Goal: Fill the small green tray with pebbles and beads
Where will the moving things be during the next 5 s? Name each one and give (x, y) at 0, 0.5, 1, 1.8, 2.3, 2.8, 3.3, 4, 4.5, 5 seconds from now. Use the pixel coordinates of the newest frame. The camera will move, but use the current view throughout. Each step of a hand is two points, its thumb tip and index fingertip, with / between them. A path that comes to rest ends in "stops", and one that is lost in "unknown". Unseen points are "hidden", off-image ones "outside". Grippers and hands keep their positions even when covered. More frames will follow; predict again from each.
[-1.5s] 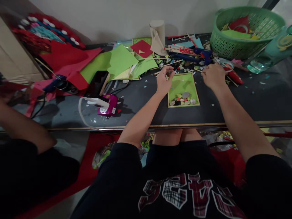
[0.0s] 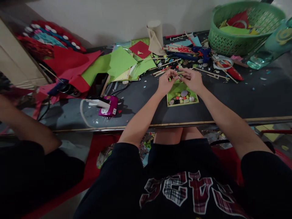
right hand: (176, 77)/(177, 72) (178, 79)/(176, 75) (176, 74)/(177, 71) (177, 76)/(177, 73) (177, 77)/(178, 77) (177, 77)/(179, 77) (176, 76)/(179, 78) (180, 73)/(179, 78) (184, 70)/(178, 70) (176, 78)/(177, 77)

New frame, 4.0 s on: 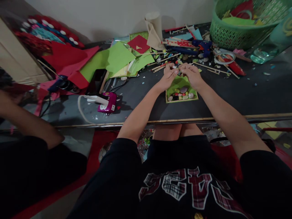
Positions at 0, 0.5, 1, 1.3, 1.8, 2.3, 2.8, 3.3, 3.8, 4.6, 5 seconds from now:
left hand: (180, 70)/(177, 76) (176, 66)/(175, 71) (175, 68)/(176, 75) (176, 69)/(176, 76) (179, 73)/(180, 69) (177, 72)/(176, 69) (179, 75)/(178, 72) (179, 75)/(179, 72) (178, 74)/(178, 71) (180, 74)/(180, 71) (177, 73)/(177, 66)
right hand: (180, 68)/(179, 73) (184, 64)/(178, 65) (175, 74)/(177, 72) (175, 74)/(177, 73) (179, 68)/(179, 69) (178, 68)/(178, 68) (177, 71)/(178, 72) (177, 71)/(178, 71) (176, 71)/(179, 71) (176, 70)/(179, 72) (177, 70)/(179, 68)

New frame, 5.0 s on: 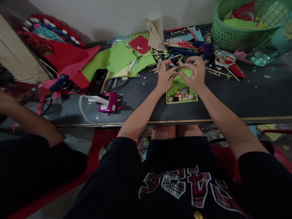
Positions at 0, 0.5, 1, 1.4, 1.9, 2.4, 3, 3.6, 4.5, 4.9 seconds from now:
left hand: (178, 74)/(178, 67) (179, 75)/(179, 69) (180, 75)/(180, 71) (179, 73)/(177, 72) (177, 73)/(178, 72) (176, 71)/(176, 72) (180, 73)/(180, 74) (177, 67)/(179, 68) (178, 69)/(178, 69) (178, 72)/(179, 73)
right hand: (178, 72)/(180, 69) (180, 69)/(179, 71) (181, 68)/(180, 72) (179, 69)/(179, 73) (181, 69)/(180, 73) (192, 62)/(191, 74) (195, 59)/(195, 72) unknown

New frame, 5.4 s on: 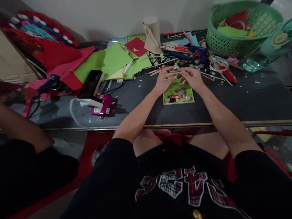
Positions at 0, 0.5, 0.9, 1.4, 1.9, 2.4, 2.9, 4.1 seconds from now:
left hand: (176, 78)/(178, 74) (175, 77)/(174, 66) (178, 77)/(173, 72) (178, 77)/(172, 75) (176, 76)/(171, 75) (178, 76)/(174, 76) (177, 77)/(172, 76) (178, 76)/(170, 75)
right hand: (181, 68)/(178, 73) (177, 72)/(177, 72) (176, 72)/(177, 74) (175, 74)/(177, 71) (174, 75)/(176, 71) (175, 72)/(177, 70) (175, 76)/(176, 72) (176, 78)/(176, 75)

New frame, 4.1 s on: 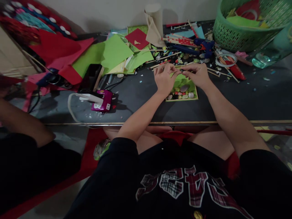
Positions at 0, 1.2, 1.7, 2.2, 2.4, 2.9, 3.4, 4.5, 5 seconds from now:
small gray pebble: (181, 71) (183, 69) (182, 70) (181, 71) (181, 71) (173, 87) (172, 90) stops
left hand: (181, 71)/(173, 70) (184, 72)/(182, 69) (185, 73)/(181, 71) (172, 60)/(170, 66) (161, 60)/(160, 64) (168, 65)/(166, 65) (170, 64)/(167, 67) (170, 64)/(168, 67) (167, 69)/(169, 68)
right hand: (179, 73)/(180, 70) (184, 69)/(179, 72) (179, 74)/(179, 69) (179, 73)/(178, 68) (178, 74)/(179, 68) (172, 90)/(172, 86) (174, 91)/(171, 91) (171, 88)/(172, 91) (169, 91)/(172, 87)

